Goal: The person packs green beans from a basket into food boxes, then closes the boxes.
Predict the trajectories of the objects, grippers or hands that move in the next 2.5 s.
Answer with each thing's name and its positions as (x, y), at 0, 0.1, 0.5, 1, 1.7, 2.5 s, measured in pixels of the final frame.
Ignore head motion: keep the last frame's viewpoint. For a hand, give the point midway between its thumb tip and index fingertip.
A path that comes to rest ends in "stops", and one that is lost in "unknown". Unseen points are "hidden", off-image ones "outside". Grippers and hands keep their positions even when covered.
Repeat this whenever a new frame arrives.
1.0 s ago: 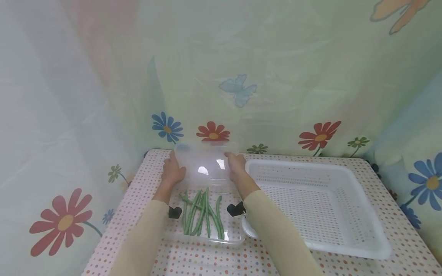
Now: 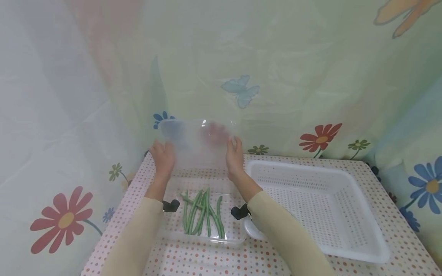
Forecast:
translucent plastic box lid: (198, 144) (196, 140) (193, 137) (197, 142) (203, 160) (200, 182)
left hand: (172, 140) (170, 137) (162, 133) (173, 131) (180, 140) (183, 151)
right hand: (243, 136) (244, 134) (248, 129) (240, 131) (240, 140) (235, 156)

